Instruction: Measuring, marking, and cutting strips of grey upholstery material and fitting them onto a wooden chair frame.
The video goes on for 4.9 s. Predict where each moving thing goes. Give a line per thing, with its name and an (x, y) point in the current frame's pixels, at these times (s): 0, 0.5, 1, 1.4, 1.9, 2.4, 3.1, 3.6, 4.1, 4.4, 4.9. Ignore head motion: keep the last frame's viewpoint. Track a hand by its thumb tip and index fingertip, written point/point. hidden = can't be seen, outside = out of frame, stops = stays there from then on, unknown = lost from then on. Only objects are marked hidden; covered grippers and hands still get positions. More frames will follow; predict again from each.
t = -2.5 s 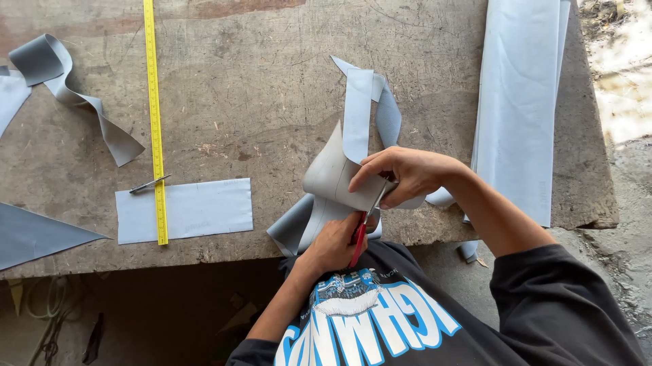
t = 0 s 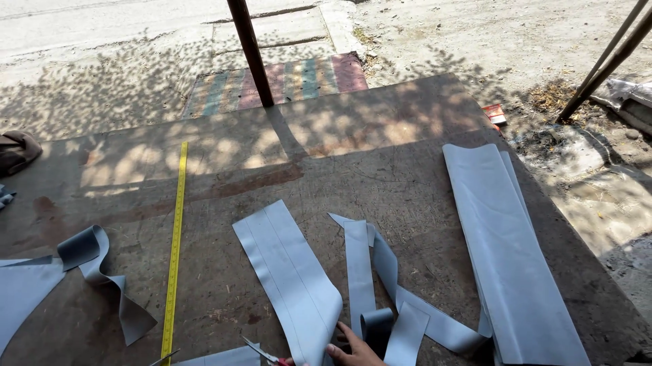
wide grey upholstery piece with marked lines: (295, 285) (293, 309) (297, 321) (291, 284) (288, 276) (297, 242) (325, 257) stops
right hand: (328, 335)/(338, 322) (336, 360)/(340, 311) (333, 365)/(324, 339) (327, 313)/(325, 278) (323, 275)/(319, 259) (328, 289)/(326, 269) (344, 331)/(344, 300) (341, 331)/(341, 301) (338, 330)/(337, 300) (339, 331)/(337, 300) (341, 346)/(340, 306)

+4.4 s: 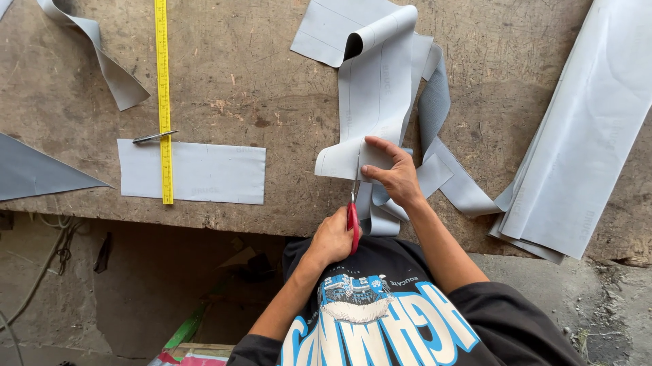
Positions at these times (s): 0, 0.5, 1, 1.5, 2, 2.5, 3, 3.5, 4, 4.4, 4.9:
red-handled scissors: (354, 207) (355, 213) (355, 219) (349, 218) (348, 221) (349, 214) (352, 216) (350, 215) (347, 211) (347, 214) (344, 218)
wide grey upholstery piece with marked lines: (373, 77) (371, 82) (367, 86) (364, 92) (364, 93) (365, 95) (364, 99) (359, 100) (351, 104) (351, 110) (343, 120)
left hand: (358, 229)/(352, 221) (360, 232)/(353, 228) (359, 233)/(354, 230) (357, 239)/(354, 238) (351, 238)/(350, 232) (354, 235)/(349, 229) (357, 239)/(358, 233) (354, 236)/(354, 231) (350, 229)/(346, 227) (353, 236)/(353, 228) (351, 238)/(351, 234)
right hand: (362, 169)/(370, 137) (360, 184)/(371, 144) (359, 191)/(369, 150) (356, 199)/(364, 158) (361, 176)/(364, 145) (360, 180)/(365, 147) (361, 175)/(366, 147) (360, 173)/(365, 144) (353, 192)/(355, 159) (355, 176)/(359, 148) (351, 199)/(352, 166)

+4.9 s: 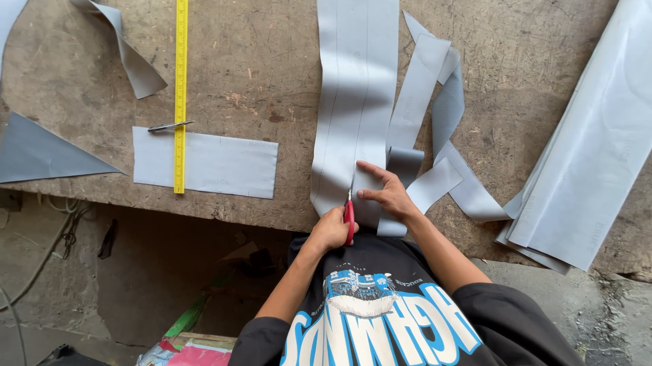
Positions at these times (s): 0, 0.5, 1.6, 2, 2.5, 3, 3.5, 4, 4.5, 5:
wide grey upholstery piece with marked lines: (354, 114) (351, 117) (348, 125) (347, 129) (347, 132) (344, 136) (345, 142) (352, 143) (348, 148) (344, 151)
right hand: (358, 193)/(361, 160) (353, 181)/(358, 152) (352, 184)/(357, 153) (350, 195)/(356, 161) (372, 160)/(372, 149) (349, 185)/(355, 156) (349, 197)/(355, 163) (384, 156)/(378, 142) (355, 185)/(358, 160) (353, 195)/(358, 159)

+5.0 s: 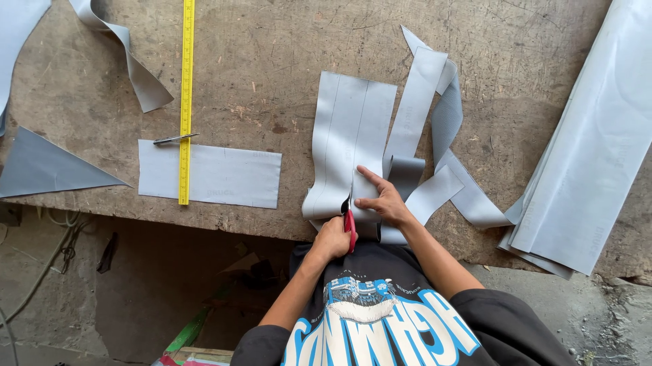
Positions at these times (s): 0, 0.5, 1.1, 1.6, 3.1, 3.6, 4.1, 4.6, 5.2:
wide grey upholstery piece with marked lines: (346, 160) (346, 161) (344, 165) (341, 169) (333, 180) (334, 181) (334, 184) (335, 185) (338, 181)
left hand: (354, 236)/(351, 239) (355, 234)/(351, 235) (355, 237)/(354, 238) (357, 235)/(353, 232) (354, 232)/(349, 226) (356, 231)/(350, 226) (359, 230)/(353, 230) (363, 233)/(359, 235) (365, 232)/(359, 231)
right hand: (357, 203)/(361, 167) (355, 188)/(361, 158) (357, 187)/(362, 160) (356, 188)/(361, 160) (356, 192)/(361, 158) (360, 186)/(366, 152) (361, 195)/(366, 159) (368, 193)/(374, 162) (369, 185)/(375, 157)

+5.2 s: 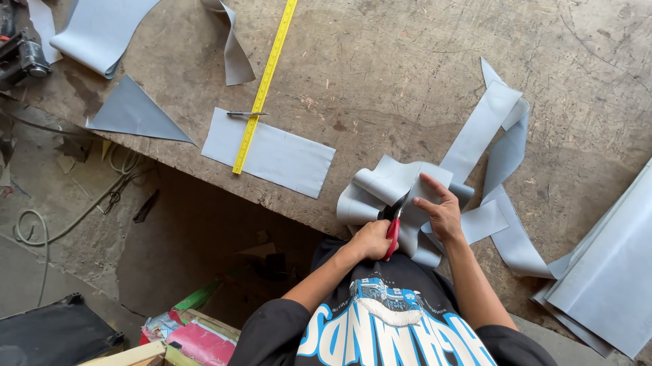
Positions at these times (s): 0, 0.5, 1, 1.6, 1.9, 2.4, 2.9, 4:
red-handled scissors: (394, 226) (394, 229) (393, 225) (393, 222) (392, 219) (385, 211) (373, 185) hidden
wide grey upholstery piece with marked lines: (382, 190) (378, 197) (379, 197) (375, 198) (373, 197) (349, 184) stops
long narrow grey upholstery strip: hidden hidden hidden hidden hidden (417, 215) (446, 199) outside
left hand: (398, 243)/(392, 241) (396, 245)/(392, 238) (393, 241)/(390, 237) (392, 239)/(388, 235) (390, 238)/(386, 234) (389, 228)/(384, 220) (374, 199)/(368, 183) outside
right hand: (413, 199)/(425, 174) (409, 203)/(420, 177) (408, 205)/(423, 175) (405, 214)/(414, 182) (405, 217)/(411, 185) (407, 224)/(417, 192) (440, 197)/(501, 152) outside

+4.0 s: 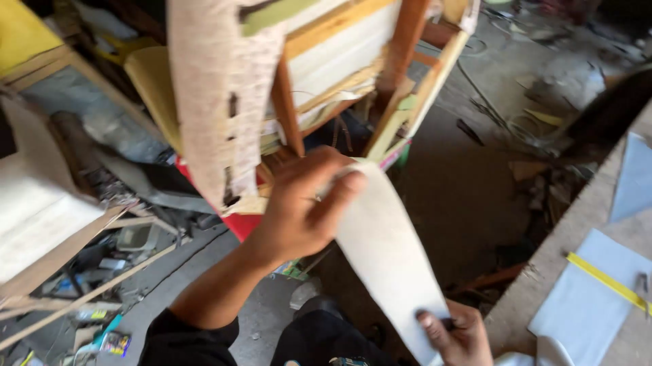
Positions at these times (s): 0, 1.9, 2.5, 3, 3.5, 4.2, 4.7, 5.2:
long narrow grey upholstery strip: (389, 259) (272, 187) (263, 182) (287, 121) (286, 105) (249, 99) (248, 102) (274, 121)
left hand: (358, 181)/(357, 181) (269, 328)/(256, 323) (252, 314)/(263, 313) (261, 257)/(250, 258) (280, 180)/(270, 181) (227, 199)/(239, 216) (232, 197)/(207, 211) (232, 204)/(211, 200)
right hand: (422, 317)/(425, 328) (265, 17)/(264, 7) (231, 2)/outside outside unknown

